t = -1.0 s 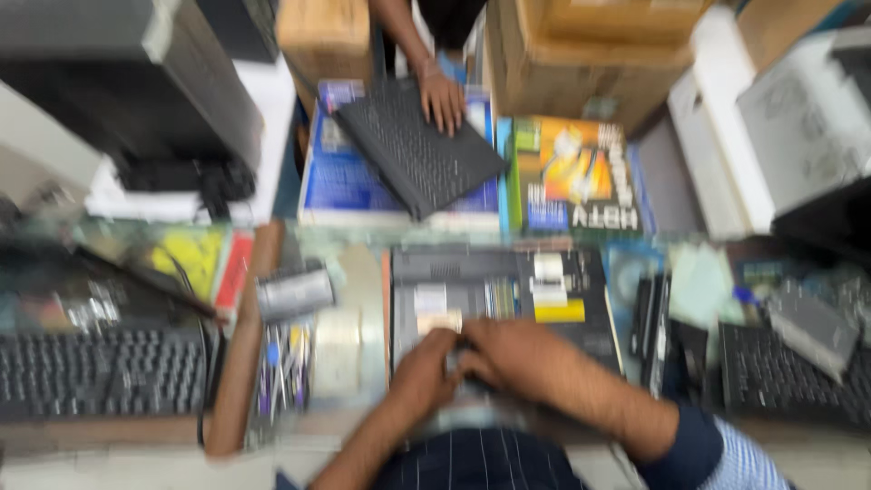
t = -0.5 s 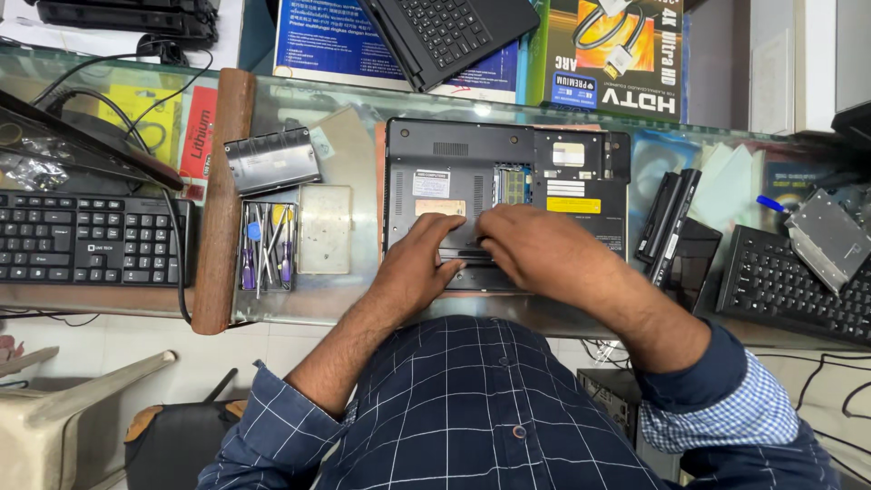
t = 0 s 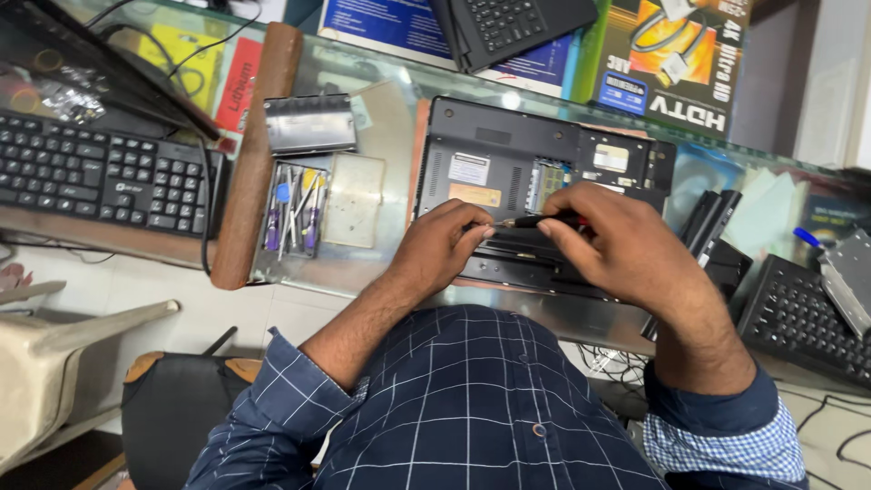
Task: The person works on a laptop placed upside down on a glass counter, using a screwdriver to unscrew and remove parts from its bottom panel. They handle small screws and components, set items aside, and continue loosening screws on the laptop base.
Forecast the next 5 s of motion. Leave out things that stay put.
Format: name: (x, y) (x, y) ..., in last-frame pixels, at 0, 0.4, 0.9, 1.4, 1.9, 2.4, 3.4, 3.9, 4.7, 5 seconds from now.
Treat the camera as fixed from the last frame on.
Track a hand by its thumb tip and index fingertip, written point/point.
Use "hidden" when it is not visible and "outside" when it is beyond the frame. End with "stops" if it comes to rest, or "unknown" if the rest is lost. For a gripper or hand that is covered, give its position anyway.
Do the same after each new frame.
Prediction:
black and red screwdriver: (547, 220) (562, 209) (473, 207) hidden hidden hidden (498, 191) (554, 133) hidden hidden
left hand: (489, 234)/(487, 223) (369, 206)/(366, 198) (413, 223)/(412, 197) (419, 228)/(414, 198) (418, 228)/(413, 197) (414, 230)/(412, 198) (422, 230)/(415, 190) (437, 207)/(420, 156) (452, 151)/(433, 100) outside
right hand: (545, 231)/(552, 211) (556, 216)/(565, 196) (479, 216)/(488, 201) (442, 214)/(456, 204) (431, 243)/(449, 232) (446, 260)/(439, 238) (503, 202)/(511, 187) (545, 139)/(556, 123) (498, 138)/(520, 130) (492, 138)/(510, 127)

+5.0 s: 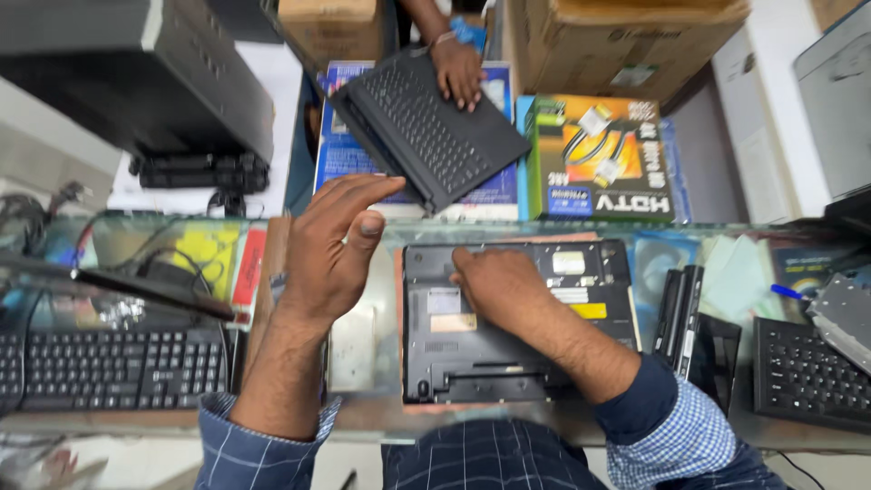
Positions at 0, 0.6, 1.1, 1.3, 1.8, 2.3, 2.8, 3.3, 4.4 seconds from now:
left hand: (378, 220)/(393, 187) (223, 160)/(389, 202) (98, 60)/(196, 54) (123, 72)/(212, 66) (178, 112)/(229, 50) (438, 289)/(442, 218) (472, 373)/(477, 352) (403, 260)/(424, 286) (359, 223)/(406, 215)
right hand: (454, 280)/(467, 268) (455, 277)/(469, 265) (457, 278)/(471, 266) (458, 278)/(472, 266) (457, 279)/(470, 267) (458, 282)/(467, 268) (456, 282)/(471, 267) (460, 275)/(474, 262) (474, 282)/(483, 272)

